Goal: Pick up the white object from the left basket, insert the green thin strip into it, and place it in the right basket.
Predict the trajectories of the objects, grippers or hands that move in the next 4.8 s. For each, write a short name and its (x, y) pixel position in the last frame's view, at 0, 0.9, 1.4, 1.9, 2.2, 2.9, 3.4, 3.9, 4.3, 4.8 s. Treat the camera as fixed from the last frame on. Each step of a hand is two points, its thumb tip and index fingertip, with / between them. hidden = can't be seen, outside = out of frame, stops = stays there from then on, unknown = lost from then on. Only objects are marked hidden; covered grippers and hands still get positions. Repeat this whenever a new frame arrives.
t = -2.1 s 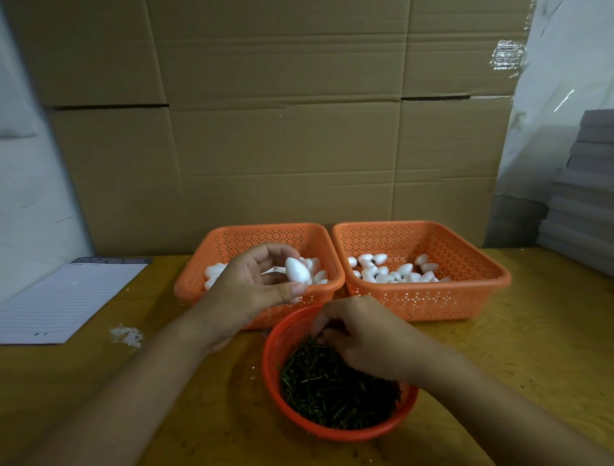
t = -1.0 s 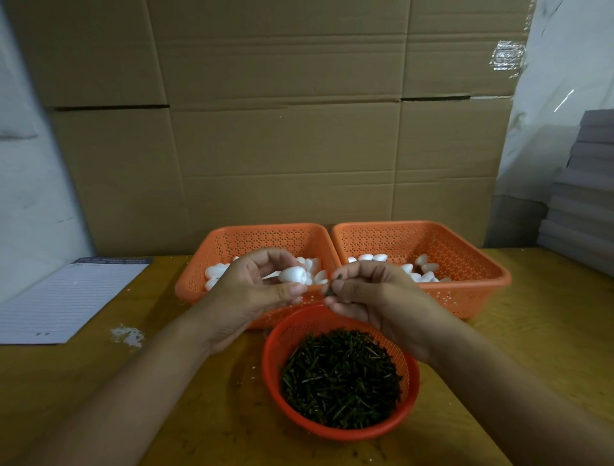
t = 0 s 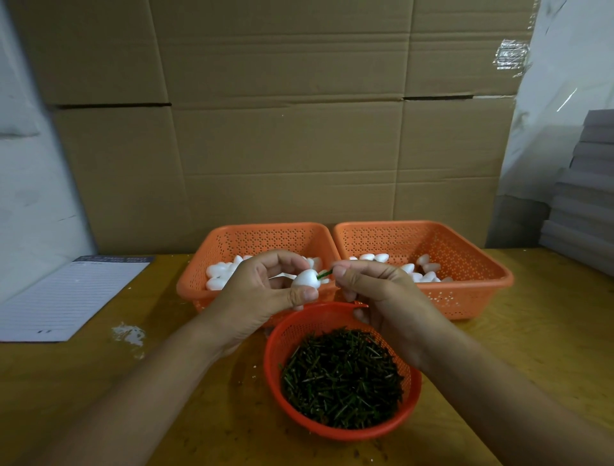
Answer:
white foam egg: (306, 281) (308, 284) (309, 286) (314, 276) (319, 275) (319, 273) (312, 271) (315, 271) (314, 271) (365, 245)
left hand: (316, 297)/(310, 273) (318, 298)/(311, 278) (320, 299)/(315, 277) (319, 283)/(312, 258) (320, 286)/(317, 265) (314, 280)/(322, 262) (328, 289)/(323, 258) (321, 281)/(324, 262) (319, 284)/(319, 261) (286, 248)/(290, 235)
right hand: (332, 273)/(322, 270) (328, 276)/(317, 276) (324, 282)/(316, 284) (310, 301)/(308, 306) (312, 298)/(310, 306) (317, 298)/(311, 308) (314, 292)/(309, 302) (313, 294)/(308, 306) (313, 291)/(308, 302) (356, 261)/(351, 268)

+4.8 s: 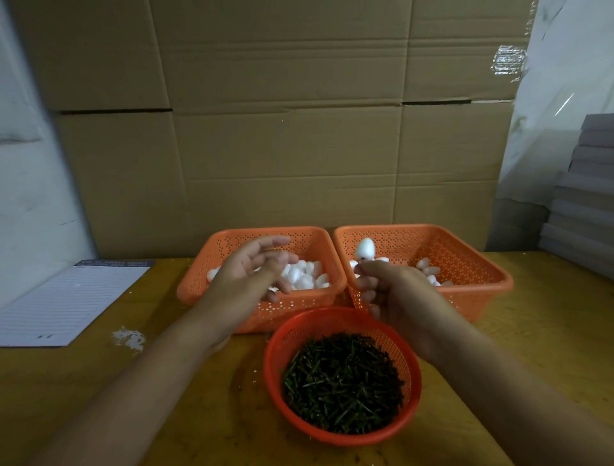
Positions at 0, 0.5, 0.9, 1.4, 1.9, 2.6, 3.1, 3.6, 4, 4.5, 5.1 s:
white foam egg: hidden hidden hidden hidden hidden (292, 269) (296, 289) (297, 288) (297, 288) (304, 294) (308, 300)
left hand: (286, 252)/(290, 240) (264, 256)/(274, 244) (281, 261)/(287, 254) (289, 279)/(309, 258) (298, 270)/(303, 264) (286, 258)/(303, 276) (290, 277)/(309, 293) (291, 278)/(307, 294) (290, 276)/(308, 293) (296, 287)/(311, 289) (305, 289)/(314, 291)
right hand: (356, 266)/(351, 272) (372, 264)/(361, 267) (312, 384)/(299, 360) (314, 385)/(299, 361) (316, 385)/(301, 360) (315, 385)/(301, 361) (316, 375)/(308, 368) (315, 364)/(305, 364) (325, 342)/(315, 339) (345, 315)/(331, 310) (352, 306)/(347, 309)

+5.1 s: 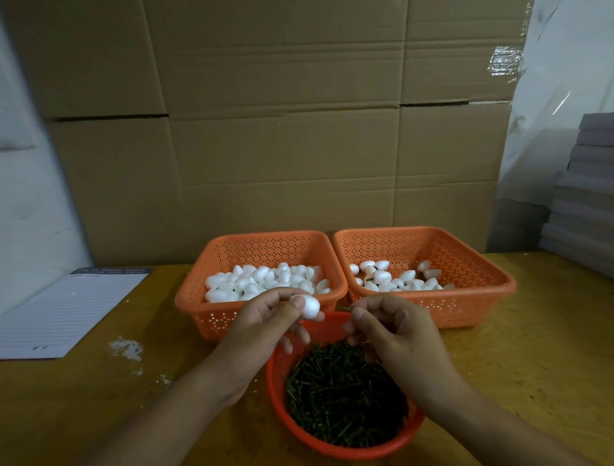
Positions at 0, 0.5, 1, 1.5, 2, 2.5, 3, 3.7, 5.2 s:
white foam egg: (308, 306) (305, 311) (299, 299) (297, 302) (294, 301) (313, 312) (316, 315) (323, 321) (322, 315)
thin green stem: (344, 308) (338, 319) (338, 319) (337, 318) (334, 318) (338, 313) (340, 317) hidden hidden
left hand: (306, 296)/(315, 297) (320, 327)/(317, 300) (292, 288)/(313, 304) (290, 296)/(307, 289) (286, 290)/(307, 295) (313, 324)/(314, 301) (313, 324)/(317, 303) (321, 331)/(323, 312) (320, 321)/(323, 303)
right hand: (354, 312)/(348, 315) (347, 322)/(343, 324) (345, 318)/(341, 331) (345, 318)/(341, 329) (341, 319)/(342, 332) (347, 318)/(344, 324) (349, 317)/(342, 325) (343, 324)/(335, 329) (343, 315)/(338, 325)

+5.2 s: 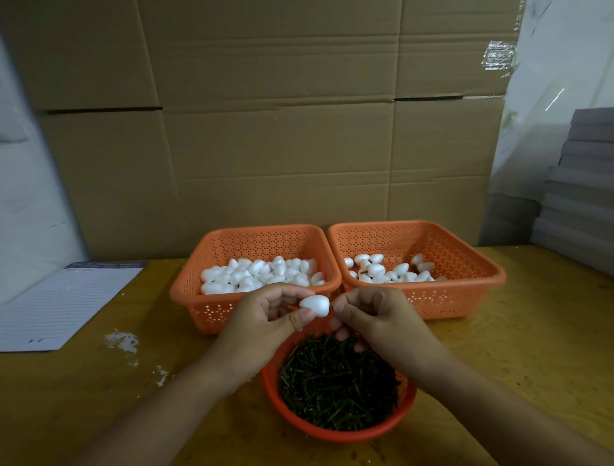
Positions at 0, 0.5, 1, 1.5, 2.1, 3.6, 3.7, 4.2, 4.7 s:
white foam egg: (316, 306) (318, 302) (318, 309) (321, 305) (320, 308) (405, 252) (403, 254) hidden hidden
left hand: (313, 311)/(317, 294) (315, 305)/(314, 290) (317, 313)/(316, 295) (306, 300)/(311, 298) (309, 307)/(313, 303) (286, 291)/(305, 294) (285, 291)/(304, 293) (284, 291)/(303, 291) (256, 268)/(271, 262)
right hand: (336, 306)/(332, 316) (335, 309)/(333, 319) (337, 310)/(332, 323) (338, 304)/(336, 320) (339, 308)/(335, 322) (427, 247)/(416, 263) (426, 247)/(415, 264) (357, 281)/(350, 283) (305, 413)/(286, 355)

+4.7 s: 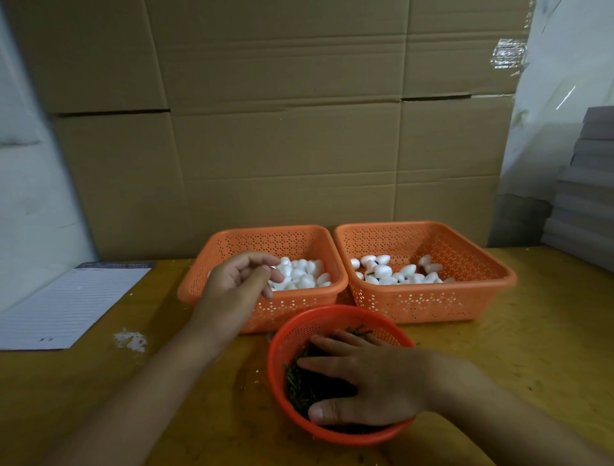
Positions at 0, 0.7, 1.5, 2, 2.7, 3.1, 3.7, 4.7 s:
white foam egg: hidden hidden hidden (300, 250) (308, 293) (306, 293) (309, 292) (303, 288)
left hand: (263, 269)/(278, 263) (273, 279)/(283, 268) (289, 283)/(296, 276) (299, 252)/(313, 248) (318, 296)/(324, 283) (313, 300)/(317, 289) (316, 311)/(325, 281) (309, 301)/(312, 278)
right hand: (312, 415)/(293, 356) (316, 420)/(295, 360) (316, 418)/(293, 358) (312, 400)/(294, 356) (356, 332)/(326, 324) (353, 331)/(330, 325) (334, 347)/(316, 334) (338, 337)/(322, 333)

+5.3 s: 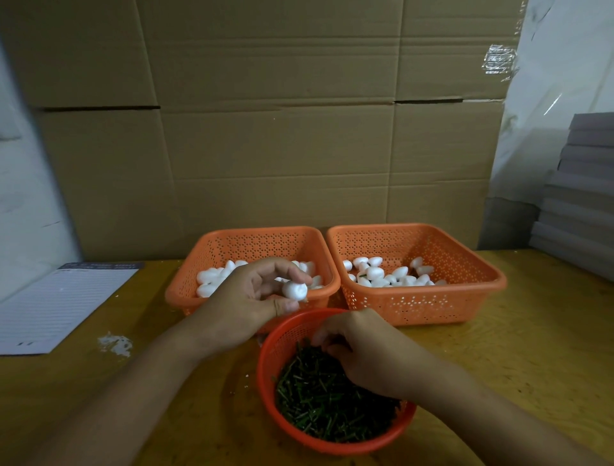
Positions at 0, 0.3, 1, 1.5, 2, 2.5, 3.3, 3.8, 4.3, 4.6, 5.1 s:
white foam egg: (296, 290) (298, 288) (296, 287) (302, 293) (298, 283) (300, 290) (305, 298) (315, 288) stops
left hand: (296, 306)/(307, 286) (303, 302)/(306, 279) (308, 295)/(317, 280) (308, 302)/(314, 286) (302, 291)/(307, 275) (307, 304)/(304, 285) (315, 309)/(312, 290) (313, 298)/(310, 272) (313, 296)/(319, 277) (307, 295)/(321, 277) (314, 298)/(320, 279)
right hand: (334, 342)/(307, 340) (328, 343)/(308, 339) (319, 350)/(314, 346) (329, 343)/(311, 341) (333, 296)/(328, 295) (334, 285)/(332, 295) (328, 294)/(325, 305) (316, 309)/(312, 322) (316, 308)/(312, 320) (312, 312)/(308, 323) (315, 308)/(313, 323)

